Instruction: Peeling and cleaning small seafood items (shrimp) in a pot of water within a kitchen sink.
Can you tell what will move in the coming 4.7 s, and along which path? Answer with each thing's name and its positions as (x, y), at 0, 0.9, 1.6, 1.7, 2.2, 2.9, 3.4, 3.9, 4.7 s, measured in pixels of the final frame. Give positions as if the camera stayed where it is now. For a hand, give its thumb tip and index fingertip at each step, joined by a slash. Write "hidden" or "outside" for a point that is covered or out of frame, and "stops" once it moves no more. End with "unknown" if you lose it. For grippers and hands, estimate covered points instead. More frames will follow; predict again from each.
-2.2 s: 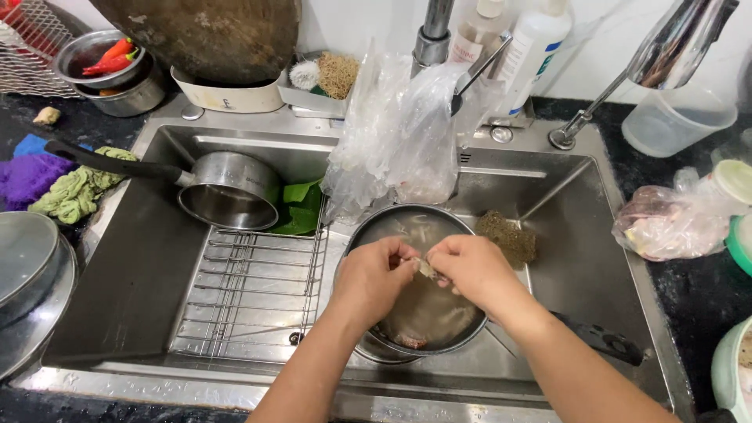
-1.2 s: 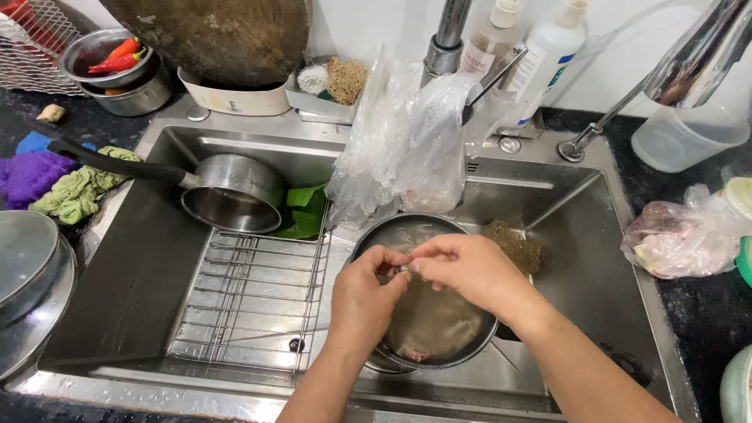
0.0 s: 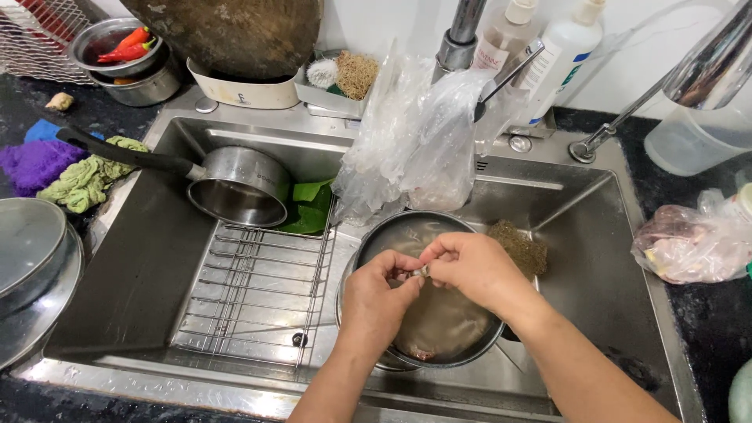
small grey shrimp: (419, 271) (407, 266) (419, 262) (420, 262) (418, 265) (411, 266) (430, 261) (432, 252) (425, 264)
left hand: (420, 280)/(416, 269) (398, 273)/(402, 260) (409, 269)/(419, 265) (410, 269)/(420, 265) (405, 270)/(416, 267) (402, 271)/(410, 265) (421, 273)/(414, 246) (428, 267)/(425, 255) (422, 267)/(427, 259)
right hand: (433, 269)/(426, 267) (448, 267)/(433, 246) (436, 257)/(439, 253) (438, 253)/(442, 251) (438, 261)/(439, 255) (452, 246)/(456, 247) (437, 274)/(429, 262) (441, 262)/(436, 255) (464, 260)/(466, 252)

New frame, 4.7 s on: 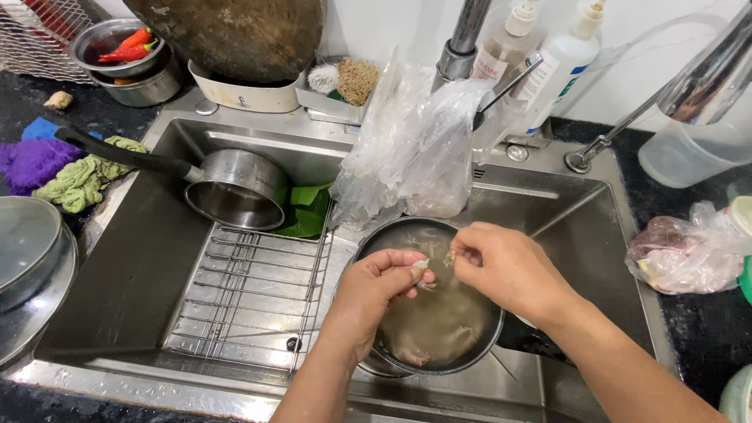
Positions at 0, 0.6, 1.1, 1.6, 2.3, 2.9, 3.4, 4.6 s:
small grey shrimp: (421, 267) (418, 280) (451, 288) (422, 288) (432, 290) (428, 289) (429, 291) (433, 285)
left hand: (418, 270)/(423, 262) (412, 279)/(411, 270) (441, 280)/(444, 279) (420, 280)/(423, 283) (422, 286)/(425, 280) (419, 288)/(421, 281) (423, 291)/(424, 265) (421, 286)/(422, 278)

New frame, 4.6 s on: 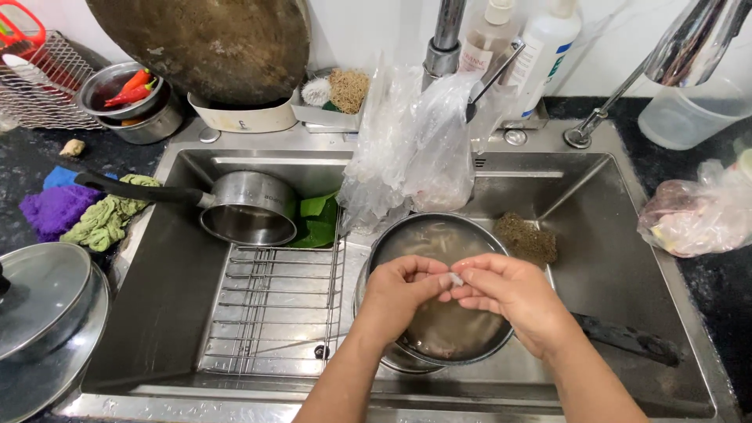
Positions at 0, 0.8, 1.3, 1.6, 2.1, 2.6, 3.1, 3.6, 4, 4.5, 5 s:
small grey shrimp: (456, 278) (456, 291) (456, 281) (455, 284) (453, 280) (448, 272) (445, 273) (440, 271) (441, 268) (444, 272) (441, 276)
left hand: (444, 280)/(444, 272) (448, 293)/(450, 282) (445, 274)/(449, 268) (448, 278)/(452, 274) (449, 284)/(451, 269) (446, 278)/(445, 263) (439, 274)/(439, 264) (433, 274)/(438, 264) (428, 266)/(434, 258) (430, 269)/(431, 263) (432, 274)/(433, 267)
right hand: (470, 270)/(455, 271) (463, 281)/(458, 287) (467, 274)/(460, 279) (463, 273)/(457, 283) (469, 260)/(457, 272) (461, 281)/(455, 274) (458, 271)/(453, 276) (469, 264)/(457, 262) (466, 269)/(454, 263) stops

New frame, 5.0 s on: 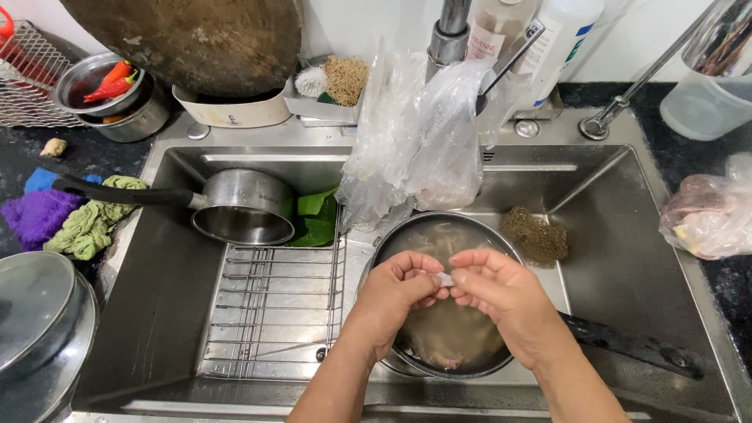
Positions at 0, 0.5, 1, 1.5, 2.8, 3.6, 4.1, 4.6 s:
small grey shrimp: (445, 280) (458, 280) (470, 281) (463, 273) (432, 286) hidden hidden hidden
left hand: (436, 278)/(437, 270) (422, 292)/(427, 286) (460, 274)/(466, 262) (450, 269)/(458, 257) (428, 288)/(432, 282) (427, 280)/(421, 281) (416, 331)/(415, 329) (443, 348)/(444, 326)
right hand: (465, 273)/(454, 263) (466, 291)/(462, 279) (485, 272)/(465, 271) (484, 276)/(470, 265) (473, 284)/(469, 278) (506, 241)/(493, 228) unknown

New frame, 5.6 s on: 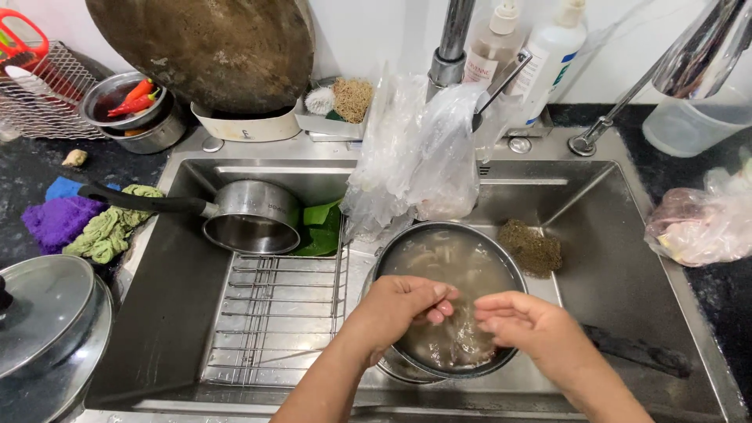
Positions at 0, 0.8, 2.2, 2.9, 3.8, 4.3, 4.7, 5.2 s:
small grey shrimp: hidden (441, 324) (451, 306) (445, 300) (443, 280) (438, 266) (443, 268) (447, 271)
left hand: (440, 287)/(453, 295) (422, 279)/(434, 257) (440, 297)/(431, 311) (442, 286)/(430, 310) (440, 283)/(434, 275) (438, 273)/(429, 268) (441, 275)/(432, 267) (444, 279)/(440, 272)
right hand: (491, 322)/(481, 308) (450, 339)/(450, 318) (460, 308)/(454, 293) (456, 309)/(449, 290) (467, 254)/(458, 257) (482, 253)/(475, 237) (462, 264)/(452, 250) (458, 271)/(446, 261)

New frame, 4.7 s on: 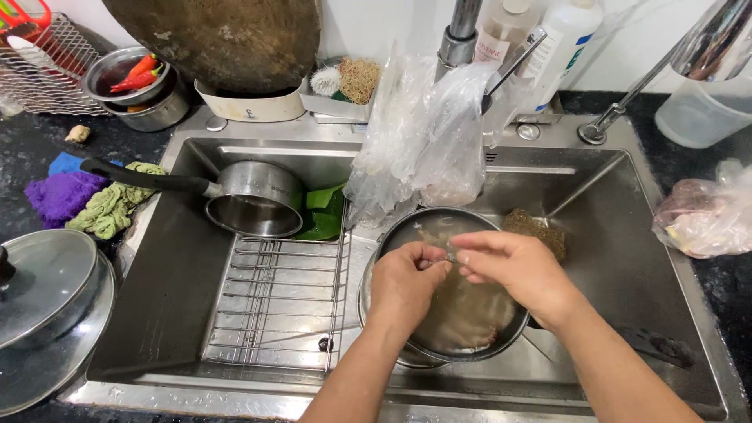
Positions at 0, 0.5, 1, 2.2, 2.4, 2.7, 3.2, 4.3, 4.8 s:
small grey shrimp: (449, 258) (453, 262) (454, 264) (451, 267) (451, 267) (465, 269) (473, 282) (461, 264) (454, 264)
left hand: (447, 265)/(438, 258) (450, 269)/(445, 263) (450, 269)/(447, 262) (430, 288)/(426, 285) (446, 274)/(440, 270) (456, 280)/(455, 273) (462, 290)/(460, 284) (445, 269)/(451, 270) (440, 271)/(440, 271)
right hand: (469, 255)/(458, 240) (463, 262)/(452, 252) (467, 261)/(454, 253) (471, 273)/(465, 263) (486, 268)/(474, 252) (497, 271)/(482, 269) (494, 275)/(480, 271) (479, 263)/(464, 263) (471, 261)/(465, 264)

